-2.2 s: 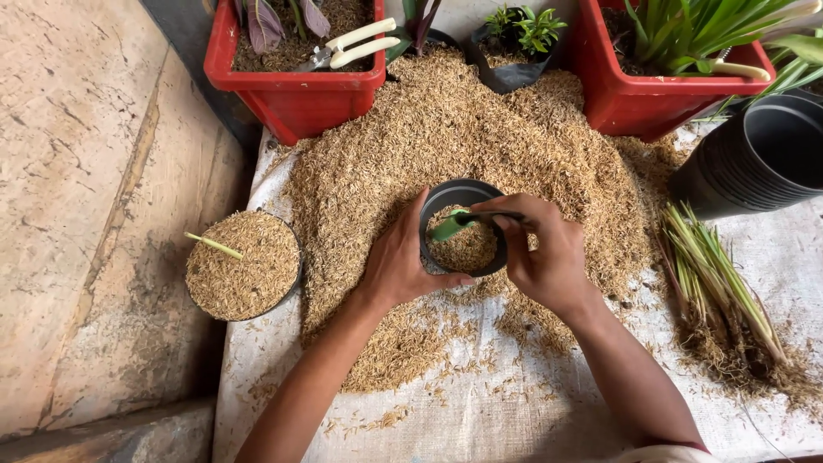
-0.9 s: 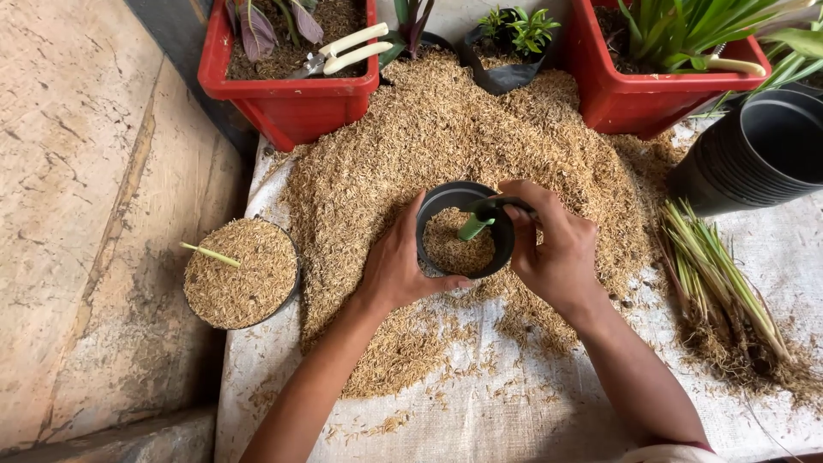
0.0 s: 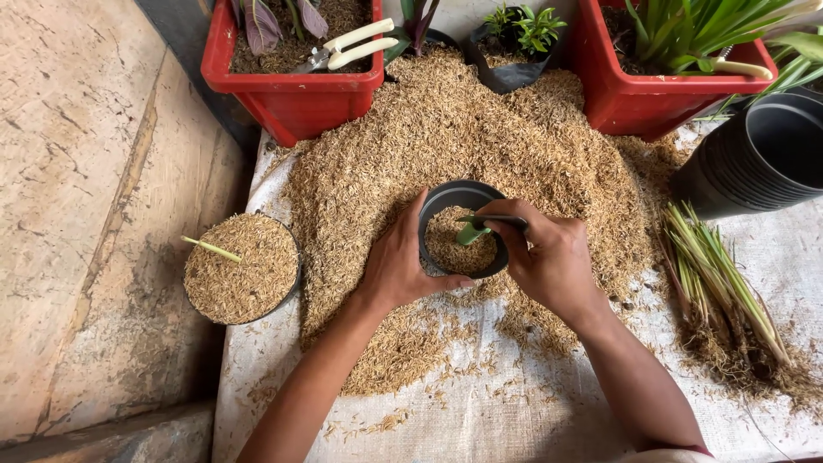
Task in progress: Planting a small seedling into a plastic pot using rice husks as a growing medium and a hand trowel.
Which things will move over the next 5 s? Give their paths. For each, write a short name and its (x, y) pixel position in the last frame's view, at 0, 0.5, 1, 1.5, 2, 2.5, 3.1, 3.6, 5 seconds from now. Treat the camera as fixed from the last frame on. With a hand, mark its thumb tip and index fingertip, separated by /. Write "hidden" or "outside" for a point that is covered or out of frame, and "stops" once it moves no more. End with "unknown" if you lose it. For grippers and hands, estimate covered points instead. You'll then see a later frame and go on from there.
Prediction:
hand trowel with green handle and black blade: (481, 224) (480, 226) (479, 222) (479, 223) (469, 225) (458, 221) (468, 214) (465, 218) (557, 186)
right hand: (494, 222)/(482, 214) (492, 225)/(476, 218) (489, 219)/(476, 212) (488, 222)/(475, 216) (474, 221)/(462, 220) (460, 212)/(446, 208) (469, 205)/(457, 198) (470, 215)/(452, 203) (575, 160)/(592, 138)

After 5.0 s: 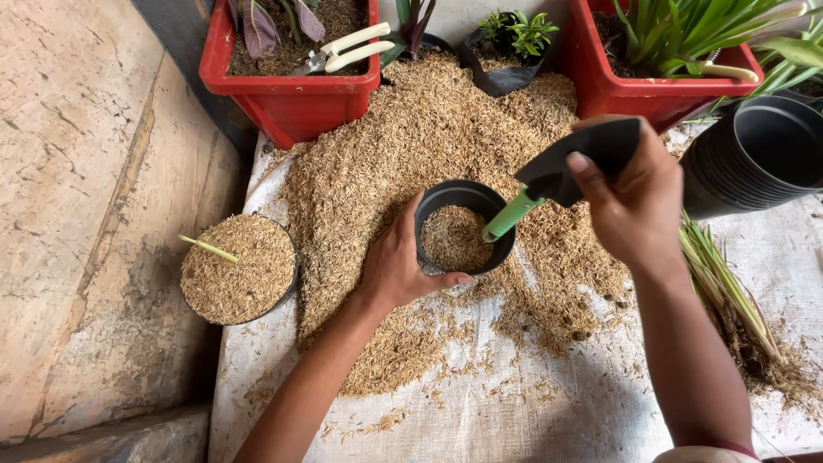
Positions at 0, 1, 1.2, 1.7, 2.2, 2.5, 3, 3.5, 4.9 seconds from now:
hand trowel with green handle and black blade: (550, 183) (547, 267) (544, 266) (552, 259) stops
right hand: (568, 158)/(584, 137) (527, 229)/(515, 197) (522, 223)/(515, 200) (565, 252)/(565, 240) (720, 281)/(733, 293) (764, 287)/(785, 292) (665, 282)/(709, 255) (760, 270)/(773, 269) outside

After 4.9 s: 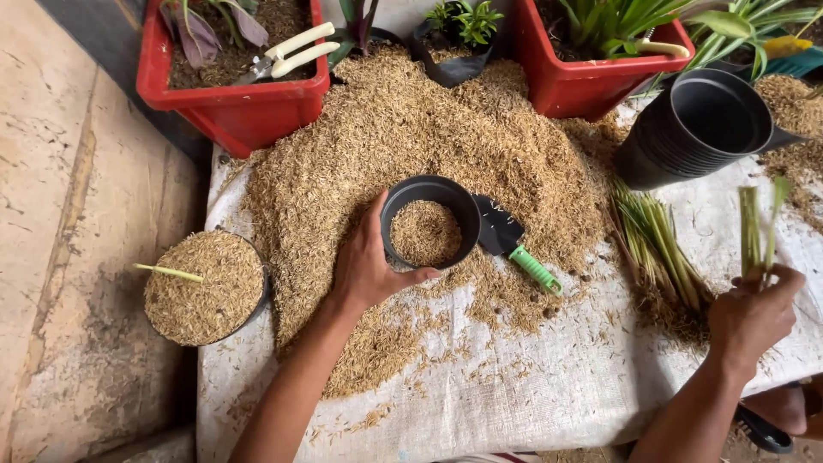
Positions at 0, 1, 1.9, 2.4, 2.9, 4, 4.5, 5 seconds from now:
small green seedling: (759, 251) (635, 184) (439, 209) (427, 213) (429, 208) (436, 199) (431, 211) (439, 200)
left hand: (433, 275)/(384, 188) (429, 274)/(384, 189) (435, 280)/(386, 193) (420, 236)/(411, 223) (422, 216)/(416, 216) (443, 212)/(431, 188) (414, 226)/(415, 217) (430, 208)/(429, 200)
right hand: (764, 288)/(775, 272) (555, 207)/(557, 202) (428, 238)/(428, 233) (435, 232)/(433, 225) (434, 235)/(435, 228) (444, 226)/(442, 222) (438, 229)/(436, 228) (451, 219)/(441, 220)

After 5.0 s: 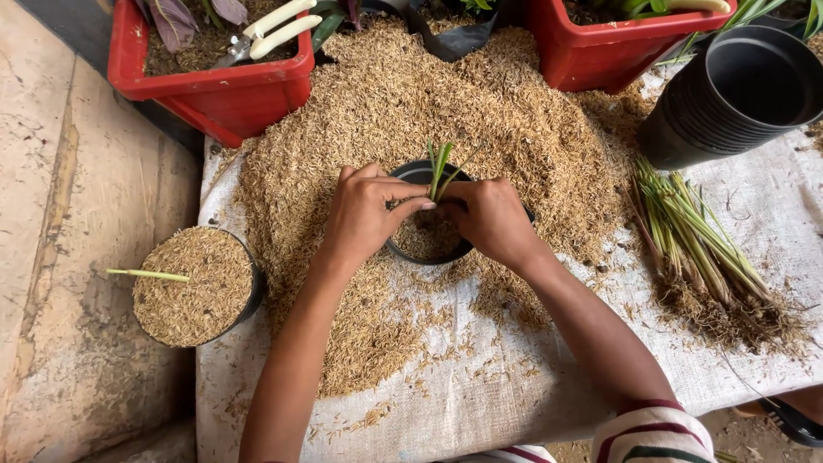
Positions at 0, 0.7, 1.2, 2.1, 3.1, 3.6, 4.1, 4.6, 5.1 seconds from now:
hand trowel with green handle and black blade: (530, 217) (515, 227) (534, 243) (521, 219) (520, 207) (554, 297) (498, 225) (533, 220) (494, 236)
right hand: (449, 209)/(438, 210) (520, 242)/(531, 230) (554, 268)/(560, 249) (524, 238)/(537, 226) (539, 232)/(564, 218) (575, 315)/(581, 304) (511, 248)/(510, 232) (554, 242)/(556, 226) (522, 253)/(522, 235)

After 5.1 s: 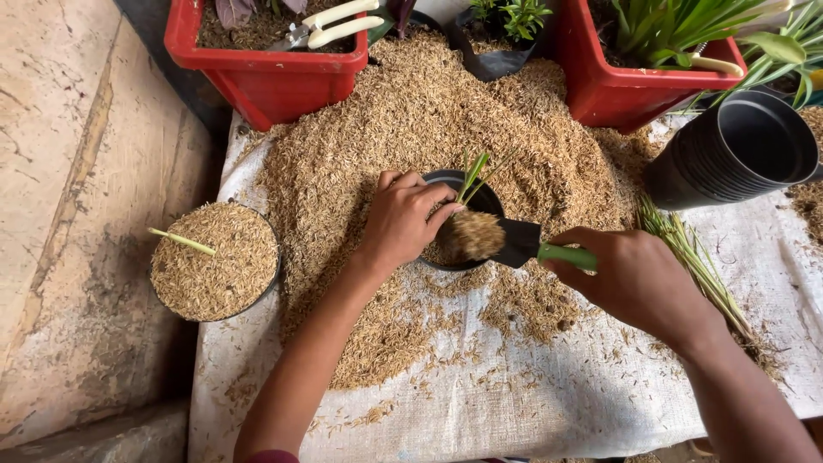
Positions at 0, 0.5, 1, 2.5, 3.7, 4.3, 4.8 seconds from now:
hand trowel with green handle and black blade: (527, 246) (514, 241) (594, 220) (533, 180) (677, 155) (591, 154) (543, 193)
left hand: (457, 209)/(453, 193) (458, 208)/(454, 194) (459, 208)/(455, 195) (464, 204)/(459, 189) (458, 197)/(450, 182) stops
right hand: (551, 265)/(549, 249) (530, 254)/(563, 261) (627, 227)/(632, 219) (565, 196)/(557, 172) (611, 152)/(609, 125) (570, 143)/(568, 155) (544, 186)/(599, 137)

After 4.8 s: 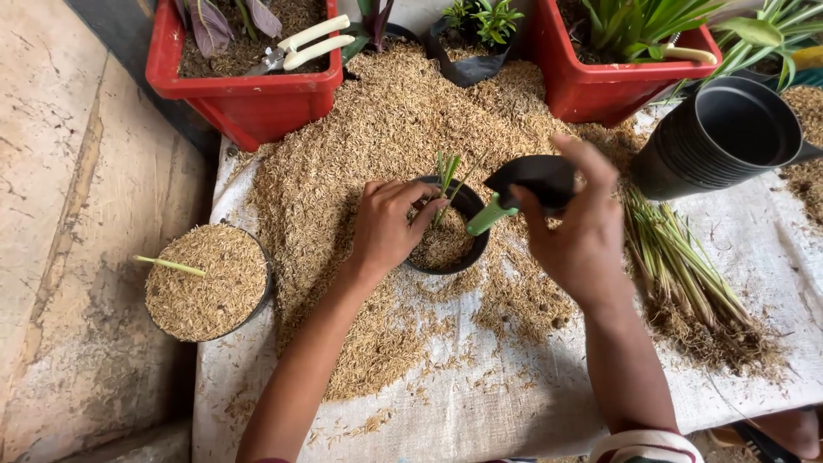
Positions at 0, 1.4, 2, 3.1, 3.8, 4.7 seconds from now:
hand trowel with green handle and black blade: (514, 195) (453, 232) (476, 216) (490, 179) (487, 201) (461, 214)
right hand: (517, 188)/(561, 138) (475, 234)/(462, 210) (502, 218)/(492, 195) (511, 165)/(524, 140) (511, 196)/(499, 178) (492, 217)/(472, 206)

